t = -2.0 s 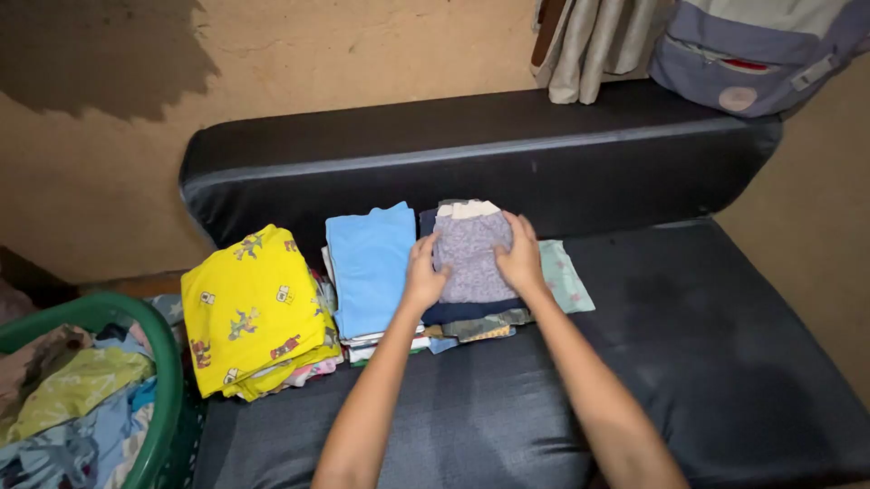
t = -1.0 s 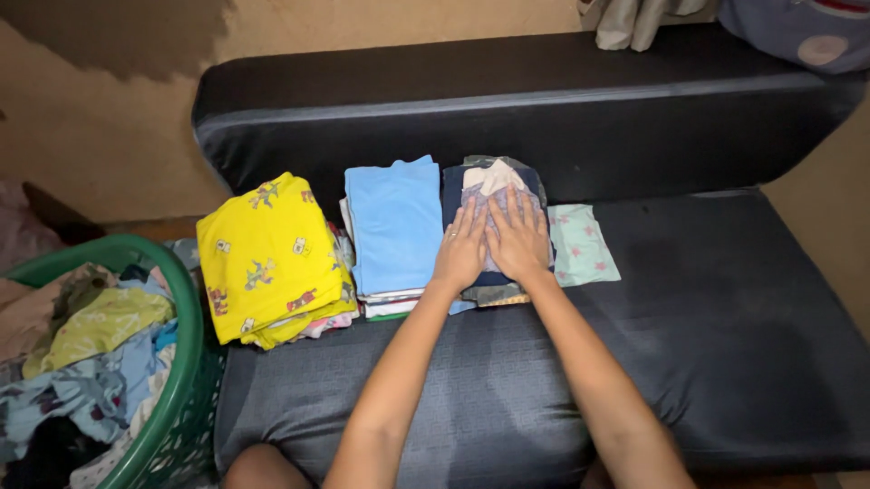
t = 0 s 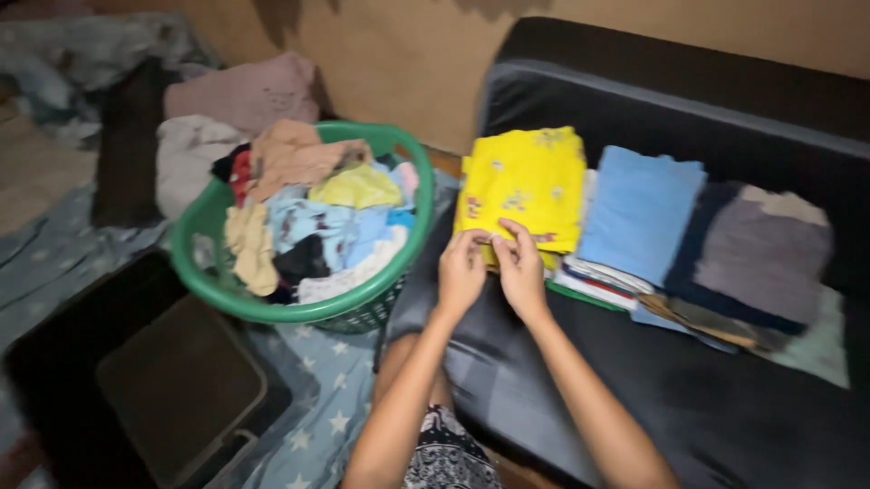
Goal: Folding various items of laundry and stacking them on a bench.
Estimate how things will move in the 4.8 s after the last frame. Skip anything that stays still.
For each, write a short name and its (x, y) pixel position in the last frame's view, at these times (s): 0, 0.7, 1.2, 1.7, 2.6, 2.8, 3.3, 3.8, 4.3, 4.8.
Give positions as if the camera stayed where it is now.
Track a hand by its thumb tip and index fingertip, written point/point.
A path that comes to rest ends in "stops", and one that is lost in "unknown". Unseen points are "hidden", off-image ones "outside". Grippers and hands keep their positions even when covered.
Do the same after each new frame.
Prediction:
light blue patterned pants: (310, 224) (310, 224) (311, 216) (390, 249) (508, 323) (533, 346) (541, 349) (548, 347) (581, 359) (584, 362)
left hand: (477, 247)/(483, 235) (355, 246)/(347, 230) (363, 242)/(353, 228) (459, 275)/(461, 269) (473, 302)/(469, 279) (493, 311)/(489, 288) (489, 326)/(455, 303) (500, 316)/(488, 302) (486, 302)/(465, 278) (552, 361)/(545, 331)
right hand: (498, 240)/(502, 223) (394, 239)/(390, 235) (403, 243)/(399, 236) (452, 271)/(447, 272) (563, 315)/(555, 295) (600, 333)/(596, 321) (594, 366)/(618, 345) (618, 368)/(623, 359) (760, 413)/(736, 407) (698, 412)/(716, 414)

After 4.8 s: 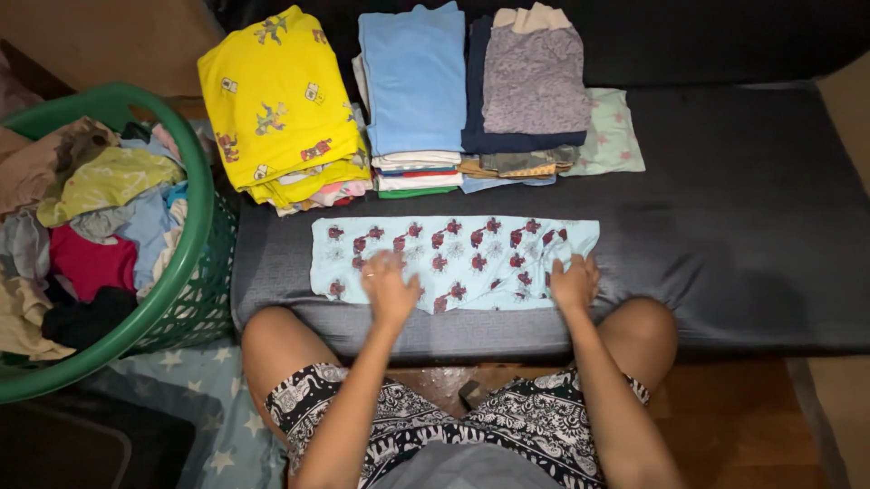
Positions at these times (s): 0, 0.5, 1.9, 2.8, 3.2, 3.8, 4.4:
light blue patterned pants: (455, 262) (458, 259) (420, 261) (428, 265) (472, 268) (439, 274) (428, 274)
left hand: (416, 278)/(398, 254) (475, 297)/(475, 285) (458, 262)/(459, 260) (496, 284)/(473, 264) (525, 272)/(526, 263) (399, 268)/(406, 268) (396, 283)/(371, 277)
right hand: (554, 261)/(569, 256) (598, 251)/(601, 253) (478, 282)/(476, 251) (521, 273)/(517, 264) (548, 256)/(544, 245) (410, 280)/(408, 255) (448, 278)/(474, 250)

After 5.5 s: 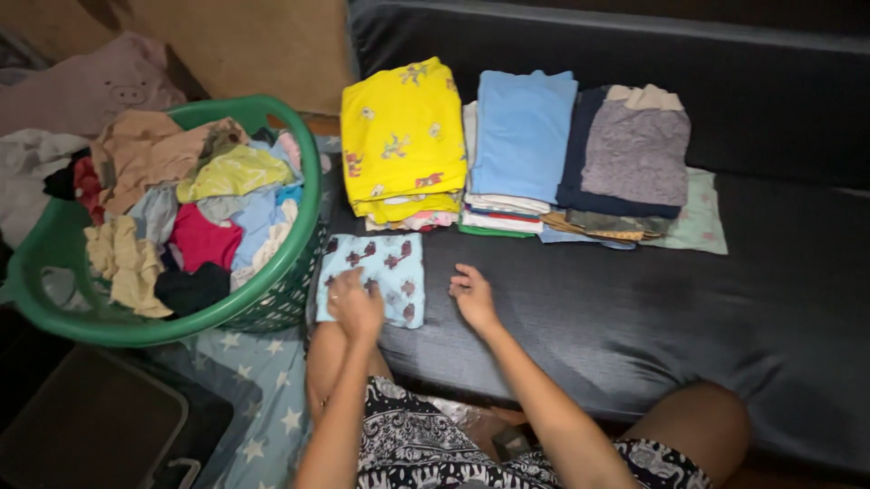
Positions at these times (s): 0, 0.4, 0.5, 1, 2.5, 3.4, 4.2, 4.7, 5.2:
grey-purple garment with cream cuffs: (638, 148) (638, 148) (638, 148) (638, 148) (387, 271) (372, 272) stops
light blue patterned pants: (374, 278) (380, 316) stops
white shorts with blue logo: (268, 244) (268, 244) (268, 244) (268, 244) (268, 244) (295, 231) (280, 231) (405, 240) (510, 290)
left hand: (375, 287)/(355, 269) (500, 263)/(501, 249) (535, 255)/(538, 240) (551, 249)/(554, 235) (363, 280)/(359, 258) (303, 252)/(300, 234) (292, 245)/(290, 240) (436, 251)/(440, 244) (460, 248)/(465, 243)
right hand: (453, 286)/(456, 265) (567, 230)/(563, 224) (608, 214)/(609, 204) (642, 184)/(625, 190) (425, 286)/(418, 255) (363, 262)/(357, 255) (374, 259)/(369, 252) (436, 259)/(428, 253) (542, 265)/(538, 270)

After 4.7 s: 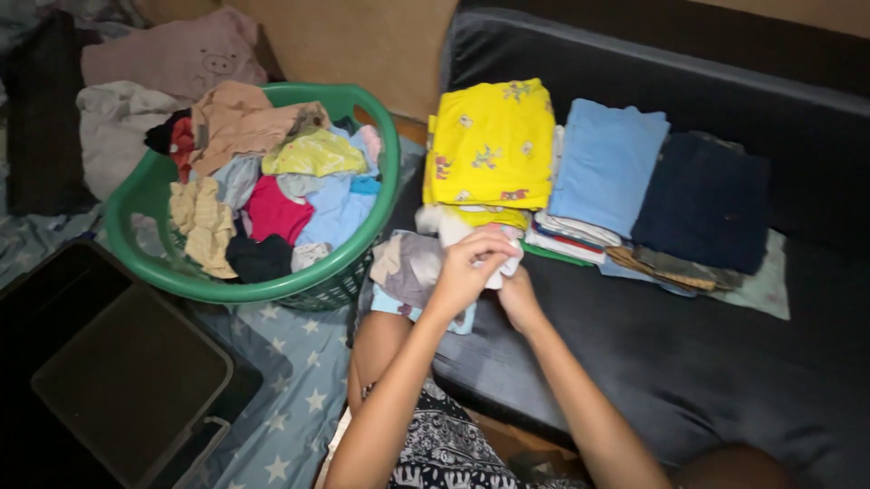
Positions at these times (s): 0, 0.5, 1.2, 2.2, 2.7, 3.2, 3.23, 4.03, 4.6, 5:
white shorts with blue logo: (469, 242) (558, 310) (551, 307) (599, 326) (573, 342) (585, 342) (591, 341) (635, 328) (571, 355) (565, 345)
left hand: (506, 258)/(511, 252) (518, 260)/(524, 255) (523, 312)/(530, 298) (616, 289)/(615, 282) (544, 326)/(524, 311) (548, 317)/(549, 288) (552, 315)/(555, 282) (565, 316)/(577, 297) (513, 337)/(494, 339) (550, 301)/(536, 296)
right hand: (491, 266)/(482, 258) (597, 291)/(590, 296) (556, 361)/(567, 348) (628, 352)/(627, 344) (645, 362)/(639, 381) (668, 351)/(671, 343) (678, 350)/(684, 343) (710, 384)/(713, 365) (619, 377)/(621, 385) (609, 305)/(625, 295)

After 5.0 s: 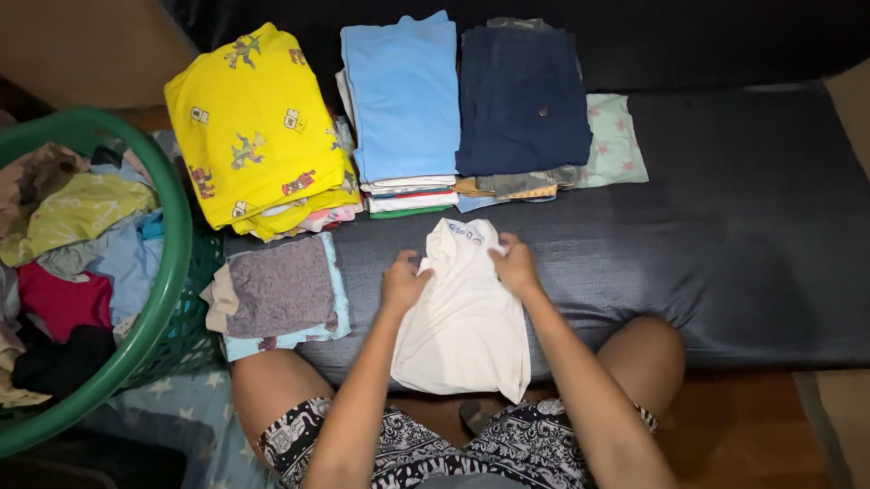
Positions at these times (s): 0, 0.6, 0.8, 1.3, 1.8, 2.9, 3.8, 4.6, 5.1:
white shorts with blue logo: (461, 307) (461, 313) (460, 312) (465, 304) (498, 288) (490, 292) stops
left hand: (432, 269)/(418, 269) (401, 275)/(395, 242) (405, 280)/(417, 251) (407, 257)/(405, 242) (429, 236)/(431, 222) (448, 279)/(439, 273) (439, 269)/(440, 229) (408, 314)/(417, 311) (437, 292)/(425, 268)
right hand: (489, 250)/(503, 232) (509, 289)/(514, 291) (484, 246)/(489, 252) (526, 247)/(528, 243) (586, 232)/(588, 216) (521, 279)/(524, 287) (556, 290)/(551, 263) (529, 366)/(518, 351) (537, 255)/(553, 239)

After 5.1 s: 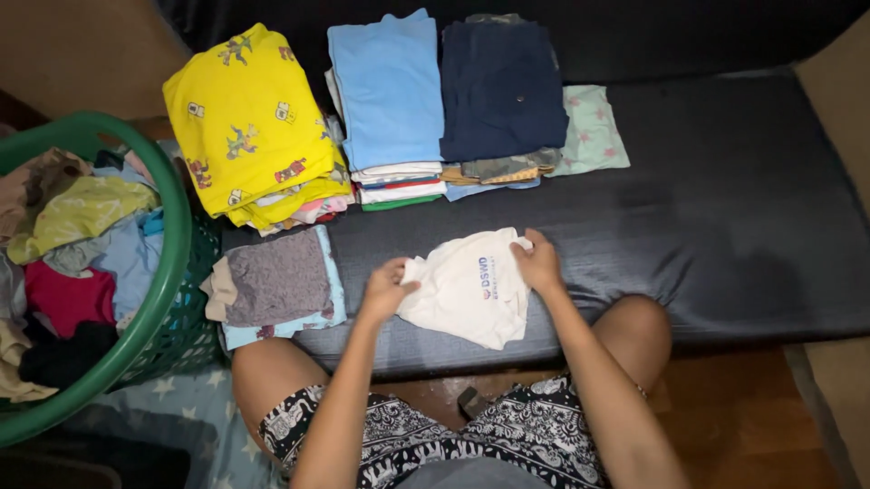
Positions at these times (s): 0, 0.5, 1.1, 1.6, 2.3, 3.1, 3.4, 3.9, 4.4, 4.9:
white shorts with blue logo: (468, 287) (469, 285) (462, 284) (437, 264) (445, 263) (445, 269) (446, 268) (449, 262) (450, 260) (461, 251)
left hand: (418, 282)/(406, 261) (424, 278)/(423, 275) (423, 264)/(414, 260) (393, 267)/(380, 257) (402, 258)/(391, 238) (433, 250)/(430, 239) (419, 262)/(420, 247) (415, 220)/(415, 219) (450, 237)/(445, 217) (447, 211)/(438, 199)
right hand: (512, 244)/(527, 229) (521, 243)/(521, 232) (504, 260)/(515, 257) (485, 256)/(497, 245) (487, 292)/(499, 286) (510, 267)/(512, 265) (485, 241)/(493, 233) (505, 221)/(509, 215) (445, 304)/(437, 321) (506, 269)/(509, 266)

